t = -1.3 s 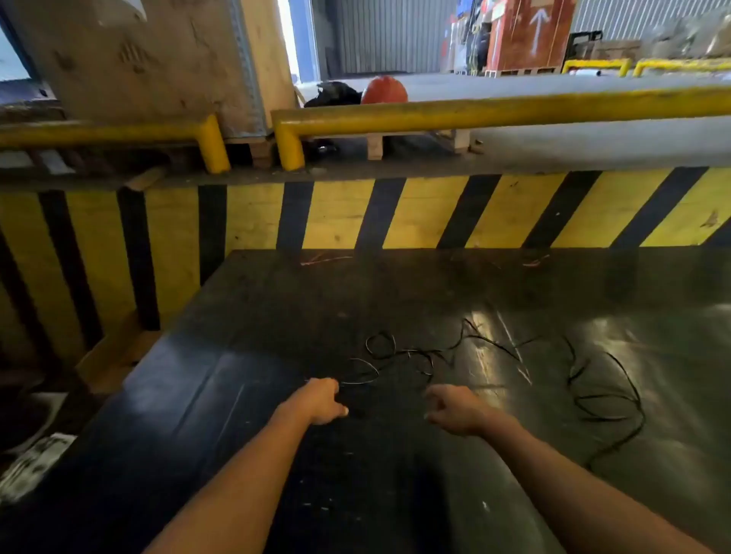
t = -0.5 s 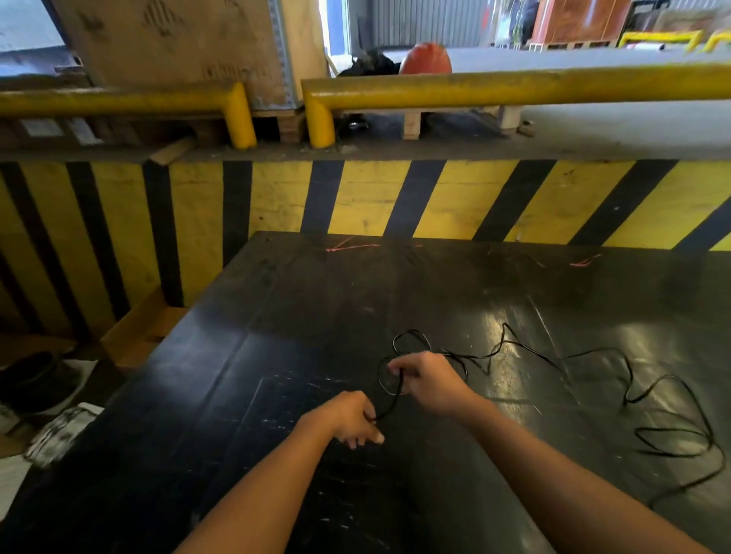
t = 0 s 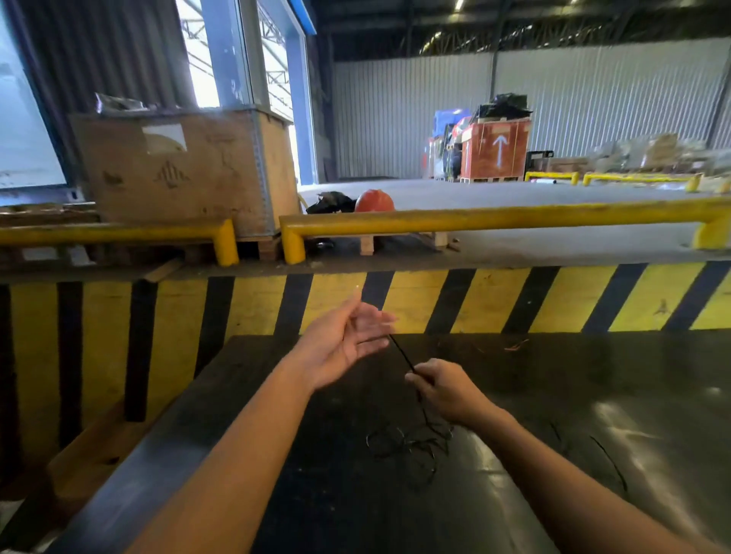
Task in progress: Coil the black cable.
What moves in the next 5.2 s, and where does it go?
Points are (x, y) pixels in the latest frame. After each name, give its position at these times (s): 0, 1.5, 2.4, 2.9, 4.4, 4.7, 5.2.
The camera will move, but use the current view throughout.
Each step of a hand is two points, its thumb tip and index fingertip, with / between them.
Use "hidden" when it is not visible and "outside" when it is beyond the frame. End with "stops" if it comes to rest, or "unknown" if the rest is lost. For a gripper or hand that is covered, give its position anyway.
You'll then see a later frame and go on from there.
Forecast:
black cable: (420, 428) (531, 364) (589, 323) (419, 285) (395, 332) (416, 273) (367, 317)
left hand: (361, 293)/(382, 317) (408, 336)/(428, 339) (367, 274)/(383, 265) (423, 218)/(459, 202) (404, 304)/(427, 310) (422, 215)/(475, 205) (390, 281)/(404, 285)
right hand: (407, 377)/(414, 393) (511, 248)/(511, 267) (505, 255)/(522, 274) (403, 351)/(404, 374) (479, 240)/(496, 249) (437, 304)/(431, 321) (463, 279)/(489, 294)

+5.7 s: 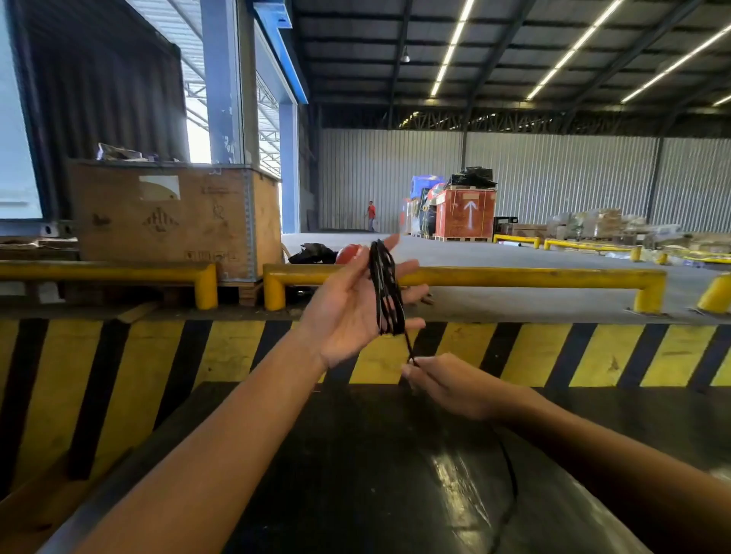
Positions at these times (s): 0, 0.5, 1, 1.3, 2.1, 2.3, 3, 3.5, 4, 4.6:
black cable: (386, 291) (363, 370) (371, 266) (369, 371) (375, 387) (408, 410) (417, 421) (462, 445) (502, 526) outside
left hand: (372, 252)/(404, 241) (382, 354)/(381, 378) (355, 234)/(383, 224) (389, 350)/(393, 373) (396, 366)/(395, 382) (422, 380)/(450, 389) (439, 395)/(458, 409) (448, 388)/(461, 428) (469, 453)/(489, 497) outside
right hand: (399, 368)/(410, 393) (444, 289)/(455, 298) (376, 401)/(383, 410) (433, 320)/(450, 331) (449, 354)/(467, 368) (461, 332)/(469, 348) (465, 388)/(474, 405) (487, 413)/(456, 416) (528, 505)/(506, 518) outside

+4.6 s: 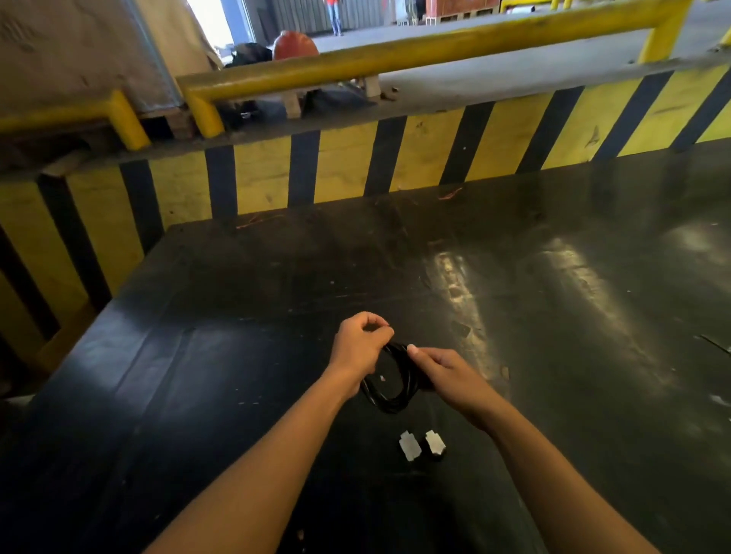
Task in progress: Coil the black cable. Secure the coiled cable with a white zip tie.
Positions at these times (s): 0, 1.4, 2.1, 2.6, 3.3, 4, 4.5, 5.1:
black cable: (389, 377) (383, 352) (372, 323) (380, 319) (397, 289) (401, 280) (408, 293) (418, 293)
black strap tie with white tag: (434, 444) (426, 289) (415, 264) (452, 239) (416, 231) (407, 228) (420, 241) (433, 251)
left hand: (389, 327)/(391, 329) (423, 308)/(427, 310) (418, 272)/(414, 285) (422, 267)/(417, 276) (406, 232)/(414, 209) (400, 229)/(410, 230) (411, 237)/(420, 242) (420, 234)/(424, 231)
right hand: (405, 346)/(400, 376) (428, 289)/(429, 288) (421, 282)/(414, 273) (469, 236)/(455, 239) (423, 231)/(413, 236) (406, 288)/(405, 249) (423, 247)/(420, 243) (434, 254)/(442, 254)

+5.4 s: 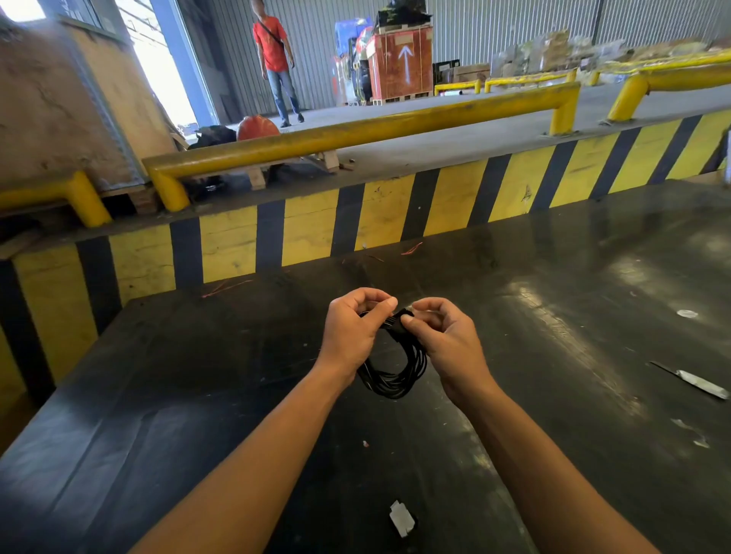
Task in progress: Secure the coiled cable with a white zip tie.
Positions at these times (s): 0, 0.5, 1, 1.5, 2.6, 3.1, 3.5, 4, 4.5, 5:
black cable: (392, 358) (359, 401) (310, 468) (382, 390) (384, 365) (375, 339) (379, 326) (403, 310) (410, 315) (411, 317)
black strap tie with white tag: (402, 320) (379, 377) hidden hidden hidden hidden hidden hidden hidden hidden
black strap tie with white tag: (402, 519) (402, 519) (383, 474) (393, 344) (425, 323) (424, 320) (395, 310) (424, 303) (417, 297) (417, 301)
left hand: (392, 300)/(394, 300) (363, 384)/(359, 369) (326, 437)/(337, 422) (397, 357)/(405, 361) (399, 333)/(403, 342) (390, 297)/(403, 309) (386, 269)/(389, 286) (394, 308)/(398, 296) (410, 306)/(395, 278) (413, 312)/(383, 283)
right hand: (402, 319)/(410, 308) (402, 384)/(408, 380) (387, 464)/(392, 457) (400, 336)/(401, 337) (440, 321)/(424, 310) (415, 313)/(411, 324) (403, 317)/(415, 323) (427, 302)/(432, 316) (413, 296)/(409, 307) (414, 299)/(404, 299)

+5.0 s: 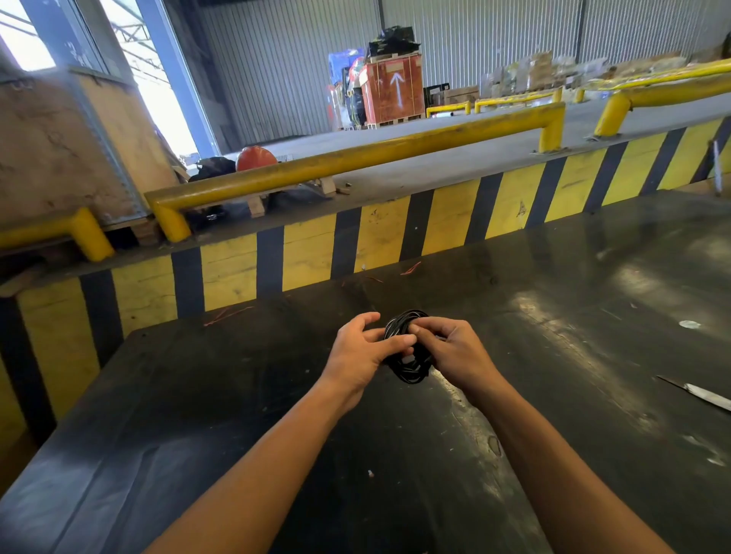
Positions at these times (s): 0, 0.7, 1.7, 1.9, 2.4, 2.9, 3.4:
black cable: (409, 346) (401, 347) (411, 379) (406, 390) (393, 385) (381, 442) (377, 423)
black strap tie with white tag: (412, 332) (421, 334) (423, 350) (422, 360) (421, 375) (409, 438) (400, 425)
left hand: (411, 341)/(380, 312) (411, 346)/(387, 290) (414, 375)/(408, 301) (408, 383)/(408, 313) (387, 402)/(387, 391) (375, 455)/(365, 455) (369, 440)/(354, 429)
right hand: (411, 327)/(401, 328) (422, 327)/(424, 329) (420, 347)/(421, 345) (417, 358)/(410, 346) (418, 371)/(419, 372) (395, 438)/(401, 431) (392, 437)/(396, 414)

